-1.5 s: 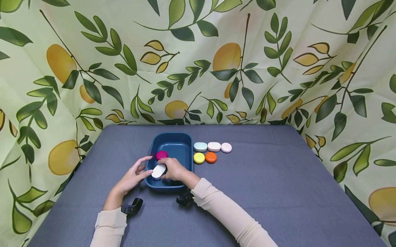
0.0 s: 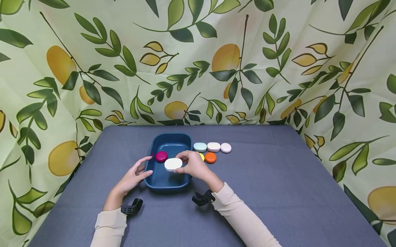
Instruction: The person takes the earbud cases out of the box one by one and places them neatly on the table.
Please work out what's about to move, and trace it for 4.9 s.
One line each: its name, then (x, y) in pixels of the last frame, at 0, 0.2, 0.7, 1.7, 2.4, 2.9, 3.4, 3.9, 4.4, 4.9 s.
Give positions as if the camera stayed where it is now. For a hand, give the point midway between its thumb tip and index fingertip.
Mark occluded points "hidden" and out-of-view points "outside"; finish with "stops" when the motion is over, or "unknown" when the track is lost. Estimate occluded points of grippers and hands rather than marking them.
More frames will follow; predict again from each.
white oval earbud case: (173, 164) (179, 161) (197, 155) (222, 156) stops
right hand: (176, 167) (182, 164) (200, 158) (225, 158) (228, 158) (229, 157) (218, 151) (191, 145) (170, 146) (159, 150)

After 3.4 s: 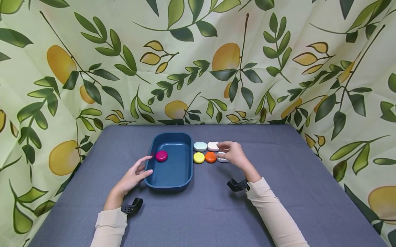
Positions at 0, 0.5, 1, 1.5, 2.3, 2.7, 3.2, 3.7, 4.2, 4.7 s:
magenta round earbud case: (161, 156) (161, 156) (161, 156) (161, 156) (161, 156) (161, 154) (164, 152) (168, 150) (178, 151) hidden
right hand: (218, 151) (192, 145) (170, 145) (160, 150) (160, 157) (160, 156) (162, 152) (167, 151) (178, 153) unknown

